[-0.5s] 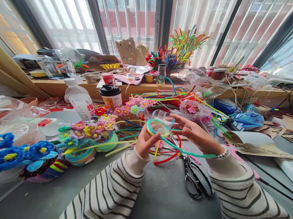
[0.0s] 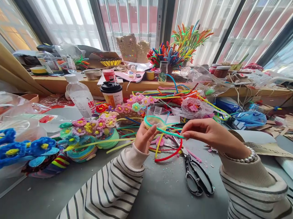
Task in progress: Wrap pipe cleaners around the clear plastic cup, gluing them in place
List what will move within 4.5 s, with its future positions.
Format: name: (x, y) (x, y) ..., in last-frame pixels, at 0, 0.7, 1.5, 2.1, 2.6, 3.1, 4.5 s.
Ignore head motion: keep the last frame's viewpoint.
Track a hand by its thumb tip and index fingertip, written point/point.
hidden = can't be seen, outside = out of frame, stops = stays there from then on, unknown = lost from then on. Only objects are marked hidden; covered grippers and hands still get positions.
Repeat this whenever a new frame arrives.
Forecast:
clear plastic cup: (157, 119) (149, 114) (152, 116) (152, 116) (152, 116) (151, 116) (147, 114)
pink glue gun with orange trigger: (236, 152) (236, 152) (229, 151) (228, 154) (228, 154) (229, 153) (276, 133)
left hand: (155, 125)/(154, 119) (147, 119)/(147, 114) (149, 120)/(150, 119) (150, 120)/(149, 121) (151, 120)/(150, 121) (150, 121)/(149, 120) (143, 118)/(146, 114)
right hand: (181, 137)/(181, 137) (180, 151)/(177, 153) (225, 155)/(232, 152) (240, 157)/(235, 155) (246, 165)/(240, 164) (240, 170)/(240, 164) outside

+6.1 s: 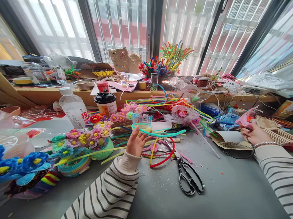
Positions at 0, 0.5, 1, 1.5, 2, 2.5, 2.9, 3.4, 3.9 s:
clear plastic cup: (142, 122) (143, 122) (143, 123) (141, 123) (135, 121) (134, 120) (136, 121) (134, 120) (131, 119)
teal pipe cleaner: (158, 136) (159, 136) (161, 135) (158, 134) (151, 129) (150, 128) (152, 129) (149, 128) (147, 128)
pink glue gun with orange trigger: (246, 120) (250, 127) (246, 129) (244, 135) (244, 135) (244, 135) hidden hidden hidden
pink glue gun with long glue stick: hidden hidden hidden hidden (221, 143) (221, 143) (221, 143) (217, 136) (196, 131)
left hand: (140, 126)/(142, 124) (140, 127)/(143, 126) (141, 127)/(140, 129) (141, 127)/(140, 128) (133, 125)/(135, 127) (131, 124)/(136, 127) (133, 124)/(136, 127) (130, 123)/(135, 126) (125, 123)/(133, 122)
right hand: (248, 120)/(244, 124) (245, 123)/(243, 123) (243, 119)/(255, 117) (191, 142)/(187, 133) (206, 173)/(200, 169) (213, 187)/(209, 190) (236, 144)/(238, 145) (222, 141)/(225, 145) (199, 137)/(195, 140)

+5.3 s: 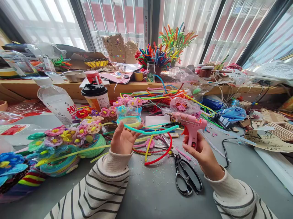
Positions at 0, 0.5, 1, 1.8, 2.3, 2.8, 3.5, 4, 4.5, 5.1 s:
pink glue gun with long glue stick: (191, 125) (188, 129) (185, 131) (196, 147) (193, 147) (191, 146) (193, 147) stops
short yellow pipe cleaner scrap: hidden hidden (192, 143) (192, 143) (192, 143) (192, 143) (194, 142) (197, 138) (200, 128) hidden
right hand: (184, 145)/(188, 135) (187, 142)/(186, 134) (190, 142)/(192, 134) (209, 151)/(202, 144) (195, 149)/(197, 148) (196, 148)/(197, 151) (200, 146)/(199, 146) (204, 144)/(203, 142) (205, 131)/(205, 132) (206, 155)/(198, 146)

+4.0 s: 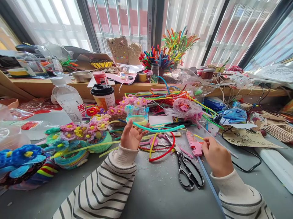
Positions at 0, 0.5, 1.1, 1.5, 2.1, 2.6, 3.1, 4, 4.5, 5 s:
clear plastic cup: (137, 116) (137, 115) (137, 115) (136, 116) (133, 114) (133, 114) (134, 114) (135, 114) (145, 118) (155, 122)
teal pipe cleaner: (155, 131) (154, 131) (154, 131) (154, 131) (150, 126) (150, 124) (150, 124) (151, 124) (167, 135) (177, 147)
pink glue gun with long glue stick: (195, 146) (195, 146) (196, 145) (207, 144) (202, 118) (196, 126) (198, 126) (198, 126) hidden hidden
short yellow pipe cleaner scrap: (199, 137) (202, 127) hidden hidden (194, 135) hidden hidden hidden hidden hidden
left hand: (131, 119)/(138, 116) (132, 119)/(138, 116) (132, 118)/(139, 116) (132, 118)/(138, 117) (130, 118)/(135, 115) (129, 118)/(135, 114) (129, 118)/(135, 114) (130, 118)/(136, 116) (142, 123)/(145, 117) (155, 133)/(154, 122)
right hand: (205, 143)/(204, 141) (207, 130)/(206, 131) (207, 153)/(200, 145) (211, 149)/(208, 142) (205, 124)/(198, 125) (189, 133)/(187, 128) stops

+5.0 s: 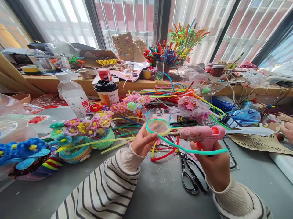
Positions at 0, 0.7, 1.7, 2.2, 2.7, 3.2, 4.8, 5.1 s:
pink glue gun with long glue stick: hidden (202, 136) (202, 137) (203, 138) (203, 138) (205, 138) (209, 136) (209, 136)
left hand: (157, 132)/(157, 121) (163, 137)/(158, 122) (163, 136)/(158, 121) (161, 136)/(157, 120) (161, 135)/(157, 120) stops

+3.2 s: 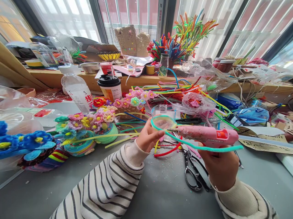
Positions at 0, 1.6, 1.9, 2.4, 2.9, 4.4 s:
pink glue gun with long glue stick: (211, 136) (215, 134) stops
right hand: (197, 143)/(201, 148) (203, 143)/(205, 143) (202, 142)/(206, 144) (202, 142)/(205, 145) (201, 141)/(208, 141) (203, 141)/(208, 137)

